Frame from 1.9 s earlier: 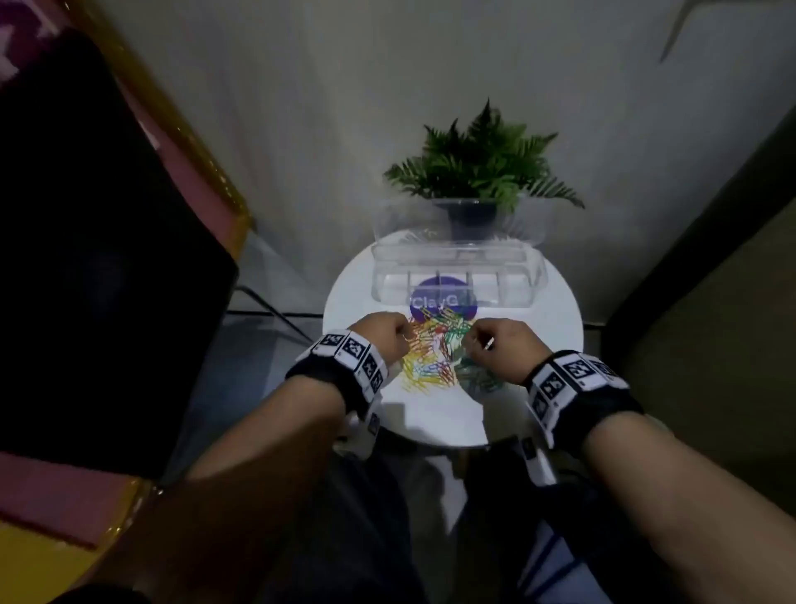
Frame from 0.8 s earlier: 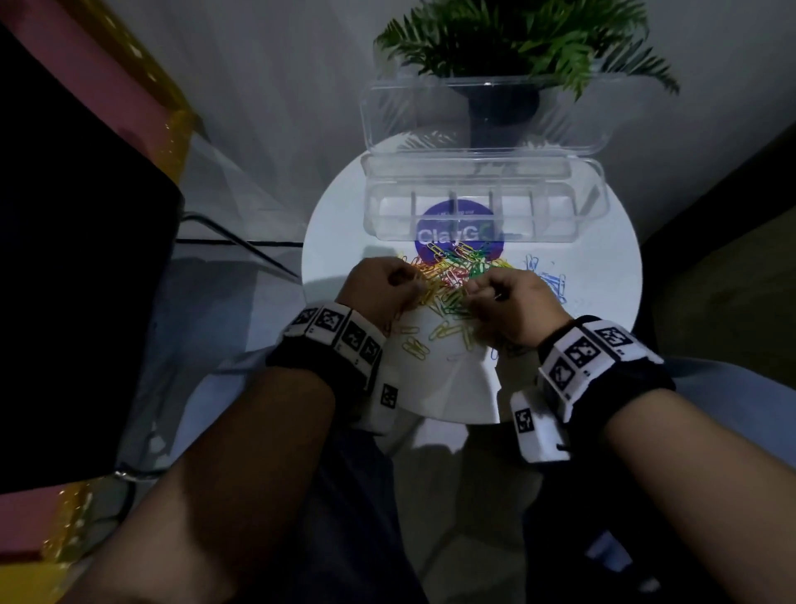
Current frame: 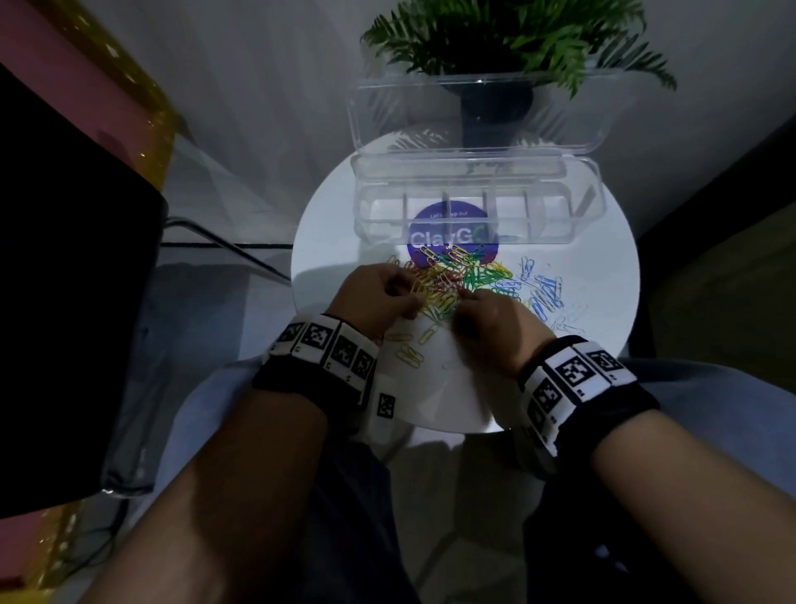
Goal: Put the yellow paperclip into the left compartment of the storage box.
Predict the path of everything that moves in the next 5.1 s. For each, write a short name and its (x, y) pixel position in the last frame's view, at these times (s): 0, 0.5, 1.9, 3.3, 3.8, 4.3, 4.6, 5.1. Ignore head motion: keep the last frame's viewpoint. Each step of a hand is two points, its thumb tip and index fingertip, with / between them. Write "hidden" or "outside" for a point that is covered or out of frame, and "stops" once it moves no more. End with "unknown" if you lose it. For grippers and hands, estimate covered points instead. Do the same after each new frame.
yellow paperclip: (415, 286) (411, 283) (385, 210) hidden hidden hidden hidden hidden
left hand: (420, 298)/(416, 285) (415, 293)/(411, 283) (365, 213)/(364, 199) (365, 216)/(374, 233) (365, 219)/(376, 229) (365, 220)/(379, 231) (366, 219)/(379, 231) (368, 218)/(383, 219)
right hand: (461, 326)/(461, 330) (465, 326)/(466, 327) (441, 214)/(444, 214) (450, 237)/(466, 240) (433, 263)/(433, 239) (419, 238)/(427, 238) (418, 244)/(431, 246) (428, 203)/(428, 202)

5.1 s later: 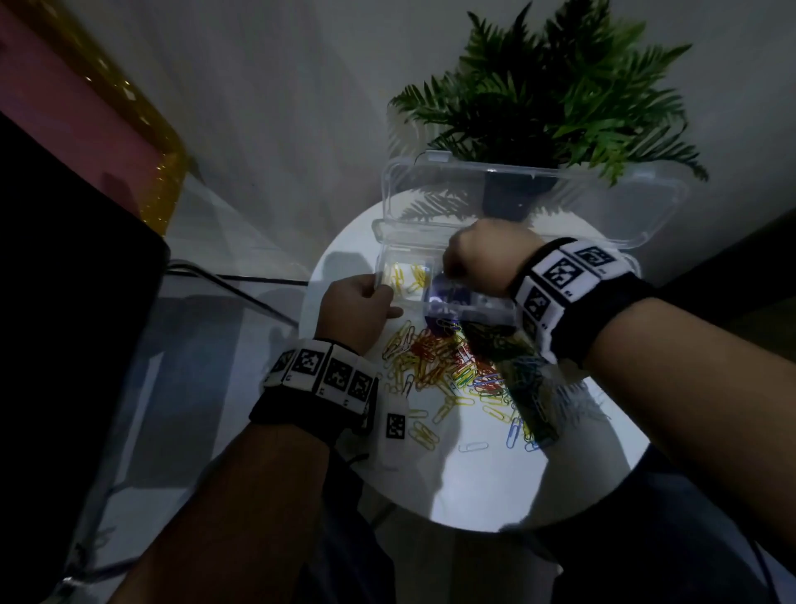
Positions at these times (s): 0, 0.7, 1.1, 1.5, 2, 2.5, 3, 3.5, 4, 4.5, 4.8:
clear plastic storage box: (499, 278) (498, 268) (498, 270) (498, 272) (510, 285) (515, 278) (495, 272) stops
yellow paperclip: hidden hidden hidden hidden hidden hidden hidden hidden (401, 368) (407, 271) hidden
yellow paperclip: hidden hidden hidden hidden hidden hidden hidden hidden (438, 410) (451, 322) (436, 282)
left hand: (386, 284)/(403, 288) (393, 285)/(403, 300) (388, 287)/(403, 298) (393, 280)/(403, 293) (402, 324)/(392, 312) (403, 302)/(401, 273) (429, 418)/(433, 400) (429, 418)/(426, 417) (398, 367)/(402, 365) (393, 269)/(401, 264) (381, 261)/(388, 247)
right hand: (450, 272)/(449, 269) (447, 297)/(452, 293) (448, 295)/(452, 290) (444, 257)/(451, 259) (473, 283)/(472, 286) (501, 333)/(497, 304) (469, 415)/(462, 400) (477, 425)/(464, 407) (444, 410)/(446, 401) (454, 333)/(464, 328) (442, 284)/(442, 278)

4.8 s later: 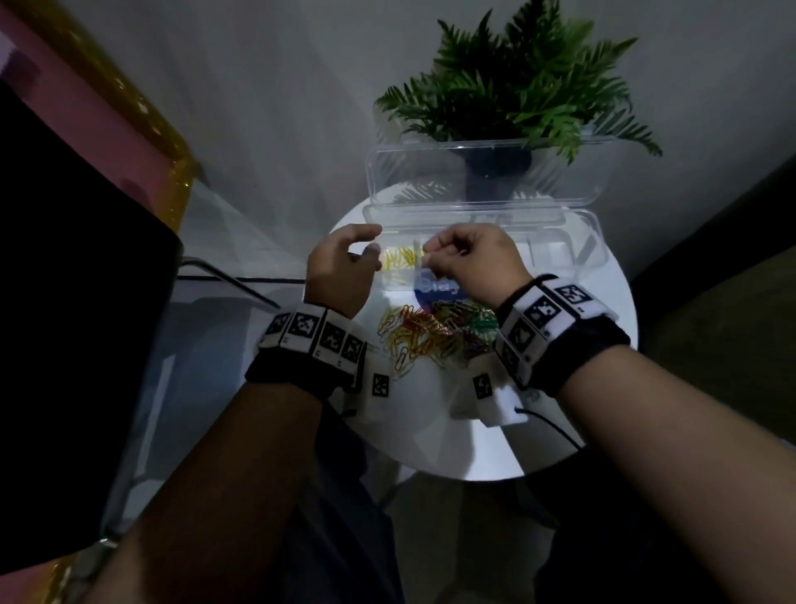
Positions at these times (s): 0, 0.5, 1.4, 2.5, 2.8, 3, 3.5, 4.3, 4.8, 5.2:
left hand: (371, 243)/(378, 230) (401, 346)/(403, 344) (399, 325)/(408, 323) (417, 334)/(409, 329) (414, 328)/(412, 324) (415, 338)/(430, 338) (427, 347)/(425, 349) (412, 346)/(425, 341) (410, 337)/(427, 332) (408, 331)/(425, 322)
right hand: (426, 259)/(426, 253) (440, 297)/(442, 303) (471, 337)/(462, 330) (478, 333)/(468, 339) (481, 333)/(468, 337) (488, 338)/(479, 334) (466, 368)/(458, 361) (479, 321)/(474, 318) (455, 348)/(460, 351) (456, 331)/(461, 333)

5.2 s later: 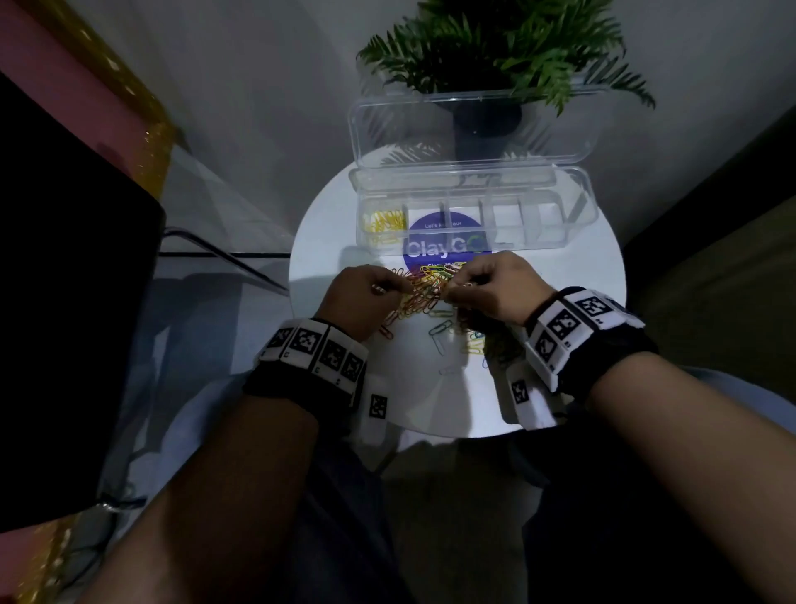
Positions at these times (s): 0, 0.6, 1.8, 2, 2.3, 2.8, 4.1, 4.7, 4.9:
yellow paperclip: (408, 289) (426, 270) hidden hidden hidden hidden hidden hidden hidden
yellow paperclip: (440, 291) (441, 268) (398, 205) hidden hidden hidden hidden hidden hidden
yellow paperclip: hidden hidden hidden hidden hidden hidden (430, 278) (425, 248) (418, 223)
left hand: (396, 294)/(413, 285) (417, 271)/(423, 266) (361, 228)/(368, 225) (393, 287)/(398, 283) (378, 299)/(373, 288) (385, 292)/(380, 294) (391, 293)/(385, 287) (376, 229)/(376, 226) (376, 215)/(375, 194)
right hand: (445, 293)/(450, 294) (443, 275)/(442, 277) (401, 187)/(401, 187) (452, 268)/(457, 273) (438, 321)/(444, 313) (443, 308)/(445, 311) (433, 279)/(437, 281) (427, 260)/(426, 252) (423, 233)/(419, 225)

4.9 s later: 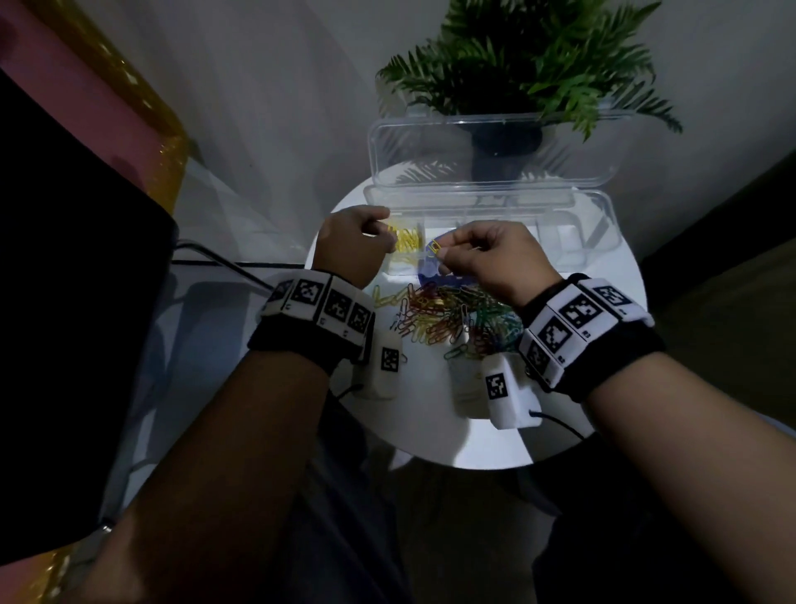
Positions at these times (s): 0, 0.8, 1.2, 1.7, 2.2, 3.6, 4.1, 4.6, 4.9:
left hand: (393, 236)/(393, 214) (387, 304)/(375, 290) (387, 300)/(383, 296) (374, 288)/(377, 286) (382, 280)/(376, 268) (398, 362)/(372, 345) (369, 324)/(370, 325) (376, 322)/(378, 323) (379, 332)/(383, 317)
right hand: (442, 257)/(438, 248) (428, 328)/(419, 316) (425, 337)/(429, 329) (433, 320)/(438, 320) (426, 333)/(427, 328) (401, 231)/(398, 236) (438, 347)/(444, 340) (437, 332)/(436, 333) (435, 332)/(439, 332)

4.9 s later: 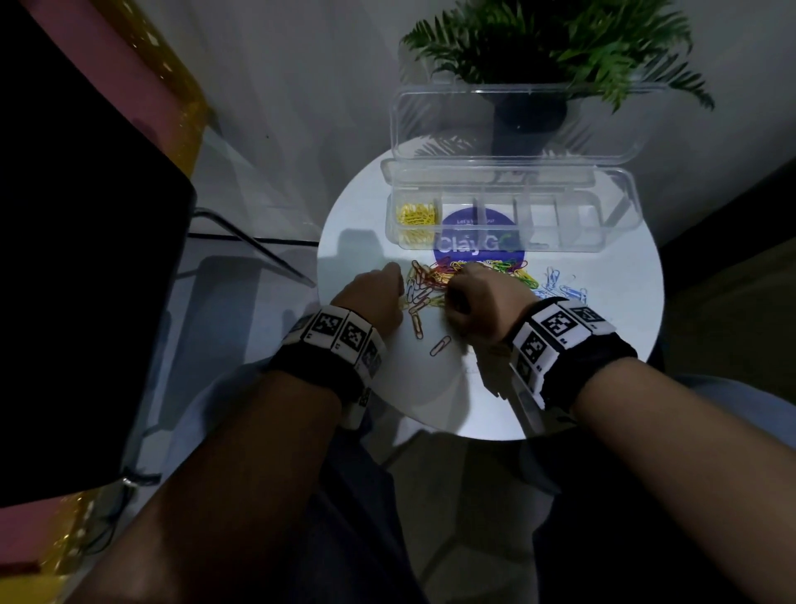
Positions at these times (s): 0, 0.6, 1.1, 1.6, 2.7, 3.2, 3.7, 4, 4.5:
left hand: (393, 303)/(398, 290) (393, 279)/(394, 277) (418, 200)/(416, 189) (399, 237)/(402, 227) (436, 296)/(443, 297) (402, 261)/(404, 259) (414, 262)/(410, 259) (413, 268)/(407, 273) (411, 253)/(412, 253)
right hand: (449, 305)/(453, 306) (443, 308)/(450, 309) (446, 302)/(448, 303) (453, 235)/(447, 225) (479, 304)/(483, 300) (460, 306)/(470, 301) (494, 276)/(488, 277) (475, 263)/(465, 262) (462, 270)/(467, 275)

